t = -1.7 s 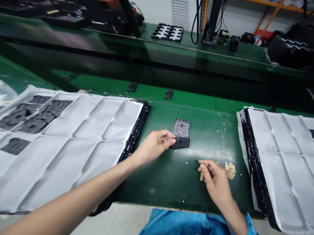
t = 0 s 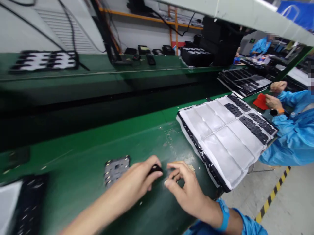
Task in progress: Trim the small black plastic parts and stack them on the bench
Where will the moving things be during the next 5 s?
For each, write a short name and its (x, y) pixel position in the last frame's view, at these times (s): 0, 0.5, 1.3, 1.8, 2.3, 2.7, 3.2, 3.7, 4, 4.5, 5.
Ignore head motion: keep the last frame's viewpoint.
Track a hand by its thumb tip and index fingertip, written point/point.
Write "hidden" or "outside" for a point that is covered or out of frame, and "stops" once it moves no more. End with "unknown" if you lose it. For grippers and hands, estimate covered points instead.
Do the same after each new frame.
small black plastic plate: (156, 170) (155, 194) (160, 189) (160, 187) (158, 189) (157, 190) (159, 187) (160, 187) (161, 187) (169, 173) (167, 176)
left hand: (161, 168)/(158, 171) (164, 192)/(162, 207) (166, 191)/(162, 207) (166, 188)/(164, 201) (157, 185)/(159, 203) (157, 185)/(159, 202) (158, 184)/(159, 201) (158, 184)/(160, 199) (159, 185)/(160, 199) (164, 183)/(168, 180) (166, 176)/(171, 179)
right hand: (168, 183)/(166, 169) (169, 185)/(169, 187) (174, 179)/(168, 189) (177, 184)/(167, 183) (172, 184)/(164, 191) (171, 186)/(163, 192) (173, 182)/(165, 189) (173, 183)/(165, 190) (174, 182)/(166, 189) (181, 169)/(179, 173) (180, 171)/(174, 172)

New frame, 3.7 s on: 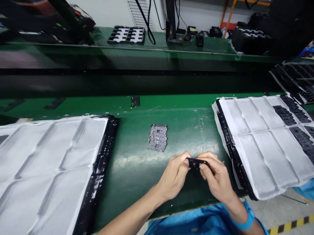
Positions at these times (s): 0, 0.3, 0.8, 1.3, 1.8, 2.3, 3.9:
small black plastic plate: (197, 163) (197, 162) (204, 154) (203, 156) (199, 160) (195, 163) (183, 172)
left hand: (188, 158)/(187, 171) (188, 159)/(187, 171) (193, 160)/(196, 159) (197, 154)/(199, 159) (194, 154)/(198, 157) (189, 155)/(193, 161) (179, 170)/(180, 171)
right hand: (201, 164)/(193, 166) (202, 163)/(194, 166) (211, 155)/(206, 157) (209, 156)/(202, 155) (205, 161)/(198, 158) (202, 166)/(194, 159) (189, 163)/(189, 170)

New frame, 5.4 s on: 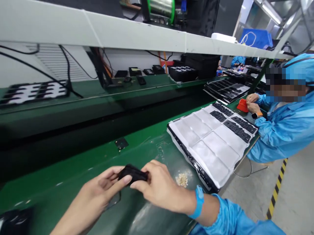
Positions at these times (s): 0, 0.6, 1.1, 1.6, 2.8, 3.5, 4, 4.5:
stack of black plastic plates: (133, 175) (208, 107) (207, 113) (207, 113) (209, 109) stops
left hand: (135, 172)/(132, 173) (214, 106)/(212, 106) (211, 110)/(210, 108) (211, 110)/(209, 107) (221, 118)/(224, 117) (167, 117)/(164, 117) (114, 176)/(114, 167) (114, 210)/(108, 191)

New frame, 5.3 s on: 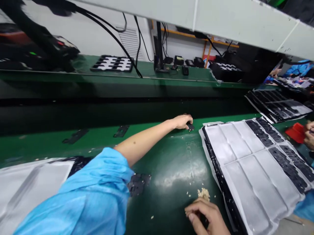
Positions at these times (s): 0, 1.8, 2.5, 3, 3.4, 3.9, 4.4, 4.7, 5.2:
small black plastic plate: (190, 126) (182, 198) (174, 212) (174, 208) (176, 208) (175, 205) (177, 207) (176, 210) (174, 212)
left hand: (193, 127)/(193, 123) (186, 197)/(180, 200) (175, 210)/(175, 224) (173, 210)/(168, 227) (175, 210)/(171, 226) (173, 209)/(170, 222) (172, 205)/(170, 225) (170, 208)/(180, 210) (166, 202)/(176, 213)
right hand: (190, 216)/(184, 217) (184, 208)/(183, 205) (182, 201)/(178, 202) (184, 194)/(179, 200) (185, 194)/(180, 200) (188, 203)/(178, 198) (184, 204)/(180, 210) (184, 207)/(182, 217) (181, 210)/(179, 222)

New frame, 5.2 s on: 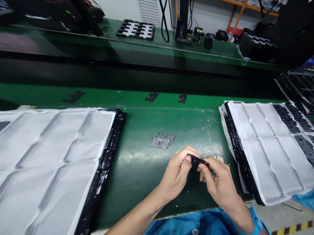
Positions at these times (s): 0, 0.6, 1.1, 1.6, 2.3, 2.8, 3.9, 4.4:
small black plastic plate: (198, 161) (203, 160) (202, 160) (202, 160) (208, 155) (203, 156) (201, 161) (200, 163)
left hand: (191, 153)/(198, 164) (197, 152)/(203, 163) (196, 151)/(202, 162) (197, 152)/(202, 163) (194, 161)/(200, 155) (199, 154)/(202, 153) (199, 155)/(202, 160) (197, 156)/(198, 163)
right hand: (201, 164)/(199, 172) (204, 163)/(202, 170) (203, 163)/(200, 171) (203, 163)/(202, 172) (213, 158)/(209, 163) (211, 162)/(207, 154) (206, 161)/(205, 171) (205, 164)/(201, 172)

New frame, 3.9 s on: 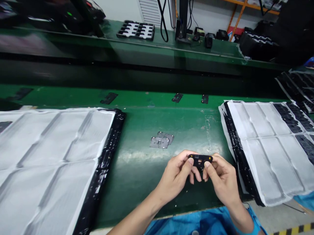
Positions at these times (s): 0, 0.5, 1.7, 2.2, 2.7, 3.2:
small black plastic plate: (200, 161) (199, 163) (195, 167) (196, 170) (191, 172) (169, 166)
left hand: (198, 155)/(201, 159) (195, 155)/(197, 162) (191, 162)/(195, 169) (190, 167)/(196, 170) (187, 168)/(193, 172) (161, 163)/(166, 165)
right hand: (205, 161)/(204, 171) (204, 164)/(200, 172) (203, 160)/(198, 163) (202, 159)/(199, 166) (199, 164)/(193, 169) (187, 168)/(185, 162)

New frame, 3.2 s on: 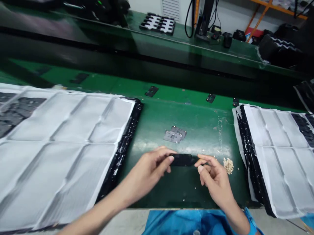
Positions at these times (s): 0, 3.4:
small black plastic plate: (183, 160) (181, 141)
small black plastic plate: (152, 91) (226, 174)
left hand: (177, 156)/(180, 159) (200, 172)/(198, 176)
right hand: (200, 164)/(197, 159) (230, 171)/(226, 158)

